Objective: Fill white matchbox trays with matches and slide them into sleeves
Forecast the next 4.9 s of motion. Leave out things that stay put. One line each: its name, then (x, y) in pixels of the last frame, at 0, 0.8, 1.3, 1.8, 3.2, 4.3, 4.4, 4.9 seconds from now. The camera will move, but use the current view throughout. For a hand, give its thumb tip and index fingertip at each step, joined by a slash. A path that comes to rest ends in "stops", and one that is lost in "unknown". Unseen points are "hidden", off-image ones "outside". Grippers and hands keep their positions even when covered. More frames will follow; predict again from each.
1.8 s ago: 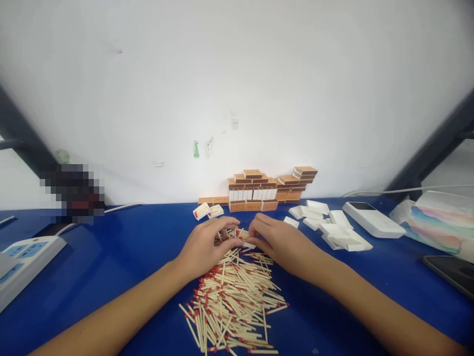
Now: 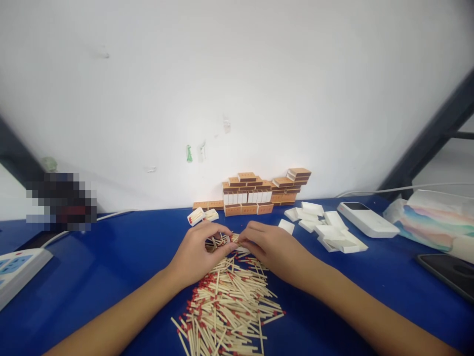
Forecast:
white tray filled with matches: (236, 239) (237, 239) (238, 240) (240, 245) (242, 245) (241, 249) (242, 245) (231, 227)
left hand: (234, 244)/(233, 236) (236, 246)/(233, 238) (236, 248)/(233, 238) (237, 250)/(234, 245) (240, 252)/(239, 248) (241, 252)/(240, 250) (241, 253)/(240, 250) (231, 235)/(229, 232)
right hand: (244, 241)/(241, 246) (243, 242)/(247, 247) (245, 240)/(244, 244) (246, 241)/(244, 245) (248, 241)/(246, 245) (249, 240)/(247, 244) (249, 239)/(248, 244) (257, 226)/(256, 231)

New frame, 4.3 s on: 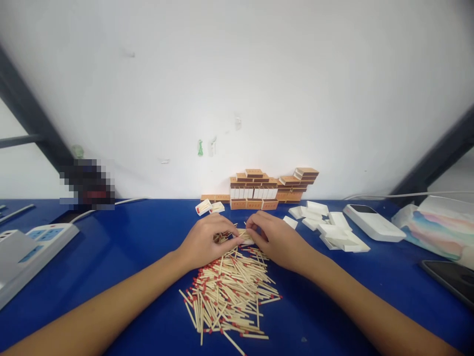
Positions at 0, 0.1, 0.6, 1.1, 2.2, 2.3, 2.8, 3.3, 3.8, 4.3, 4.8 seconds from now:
white tray filled with matches: (244, 236) (245, 233) (237, 216) (241, 220) (242, 221) (242, 223) (241, 226) (241, 225) (239, 224) (241, 224) (242, 221)
empty white matchbox tray: (290, 222) (290, 222) (290, 222) (290, 222) (277, 215) (273, 219) hidden hidden hidden hidden hidden
left hand: (244, 239)/(243, 236) (244, 239)/(243, 237) (236, 223)/(234, 219) (238, 228)/(235, 219) (239, 230)/(235, 215) (239, 229)/(236, 215) (244, 237)/(241, 219) (245, 237)/(240, 221) (243, 235)/(238, 220) (242, 234)/(237, 219) (240, 228)/(234, 211)
right hand: (252, 229)/(250, 232) (252, 229)/(250, 233) (261, 217)/(260, 222) (276, 208)/(283, 215) (281, 220)/(282, 216) (276, 219)/(276, 215) (250, 227)/(246, 227) (252, 227)/(250, 229) (249, 229)/(245, 231) (249, 227)/(249, 230) (247, 228)/(243, 211)

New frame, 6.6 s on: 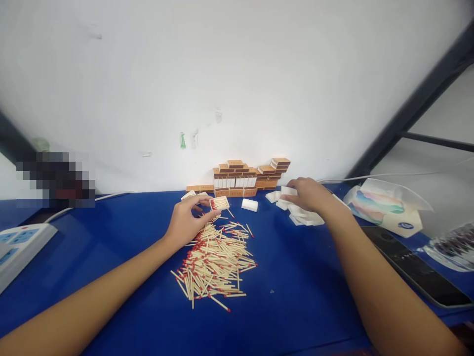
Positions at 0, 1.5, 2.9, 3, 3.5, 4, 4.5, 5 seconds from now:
white tray filled with matches: (220, 204) (220, 204) (220, 206) (221, 207) (222, 207) (227, 206) (227, 206) (228, 212)
empty white matchbox tray: (289, 192) (254, 201) hidden hidden hidden hidden hidden hidden
brown matchbox sleeve: (280, 161) (280, 161) (265, 197) (265, 196) (257, 198) (248, 200) (247, 201) (245, 205)
left hand: (218, 212)/(214, 200) (218, 212)/(214, 199) (221, 215)/(216, 202) (222, 215)/(217, 202) (222, 215)/(217, 202) (225, 216)/(219, 201) (226, 217)/(218, 202) (229, 222)/(220, 205)
right hand: (283, 196)/(288, 189) (251, 208)/(247, 196) (253, 196)/(262, 199) (253, 196)/(263, 201) (249, 201)/(256, 198) (252, 194)/(253, 190) (250, 193)/(251, 195) (251, 195)/(255, 200)

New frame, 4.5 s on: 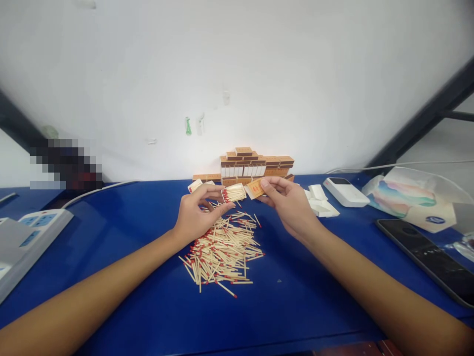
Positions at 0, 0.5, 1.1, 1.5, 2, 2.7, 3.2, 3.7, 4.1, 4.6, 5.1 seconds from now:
white tray filled with matches: (234, 194) (236, 199) (234, 199) (236, 203) (238, 203) (239, 204) (242, 204) (243, 209) (242, 214) hidden hidden
brown matchbox sleeve: (256, 189) (254, 193) (253, 194) (257, 197) (259, 202) (263, 204) (261, 202) (259, 206) (249, 213) (242, 199) (222, 187)
left hand: (233, 205)/(225, 190) (236, 210)/(227, 193) (232, 208)/(227, 194) (235, 213)/(228, 199) (236, 213)/(232, 198) (238, 210)/(233, 199) (242, 214)/(237, 200) (247, 221)/(239, 208) (250, 229)/(240, 202) (237, 208)/(232, 199) (224, 194)/(219, 186)
right hand: (260, 180)/(260, 183) (260, 182)/(264, 187) (259, 187)/(268, 188) (252, 193)/(252, 191) (251, 193)/(249, 200) (259, 187)/(259, 196) (256, 191)/(250, 193) (253, 192)/(248, 196) (246, 207)/(235, 197) (250, 202)/(243, 187) (262, 190)/(258, 195)

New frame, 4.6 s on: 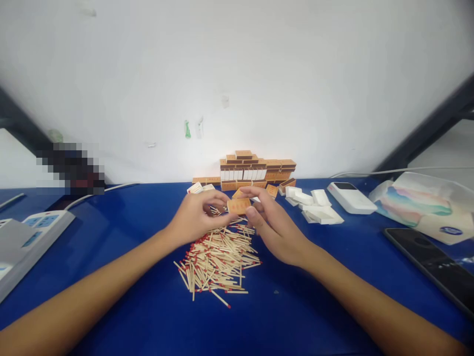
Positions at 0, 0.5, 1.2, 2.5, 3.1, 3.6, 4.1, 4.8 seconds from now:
brown matchbox sleeve: (238, 207) (220, 192) (214, 177) (206, 172) (211, 179) stops
left hand: (234, 215)/(229, 205) (223, 199)/(218, 191) (206, 179)/(210, 176) (203, 177)/(208, 179) (213, 187)/(217, 181) (214, 186)/(217, 178) (209, 185)/(212, 184) (210, 177)/(210, 174)
right hand: (246, 210)/(240, 193) (260, 197)/(256, 201) (260, 197)/(256, 200) (263, 195)/(259, 200) (263, 197)/(259, 201) (261, 199)/(257, 202) (261, 199)/(259, 204) (281, 184)/(281, 189)

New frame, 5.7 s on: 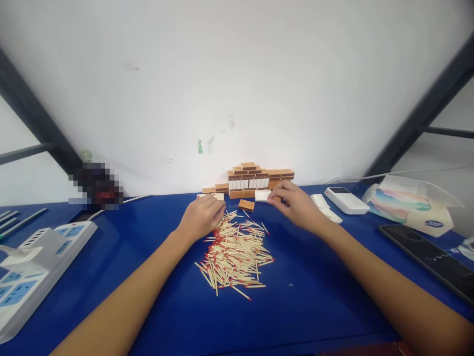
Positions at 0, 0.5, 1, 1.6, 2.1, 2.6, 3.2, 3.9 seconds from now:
empty white matchbox tray: (263, 196) (242, 209) (236, 205) (238, 208) stops
left hand: (224, 208)/(225, 208) (243, 219)/(243, 201) (237, 213)/(232, 200) (239, 217)/(235, 204) stops
right hand: (270, 200)/(269, 202) (252, 218)/(251, 221) (261, 225)/(265, 224) (258, 233)/(266, 235) (255, 239)/(262, 242) (256, 235)/(263, 241) (255, 233)/(259, 232) (258, 232)/(265, 236)

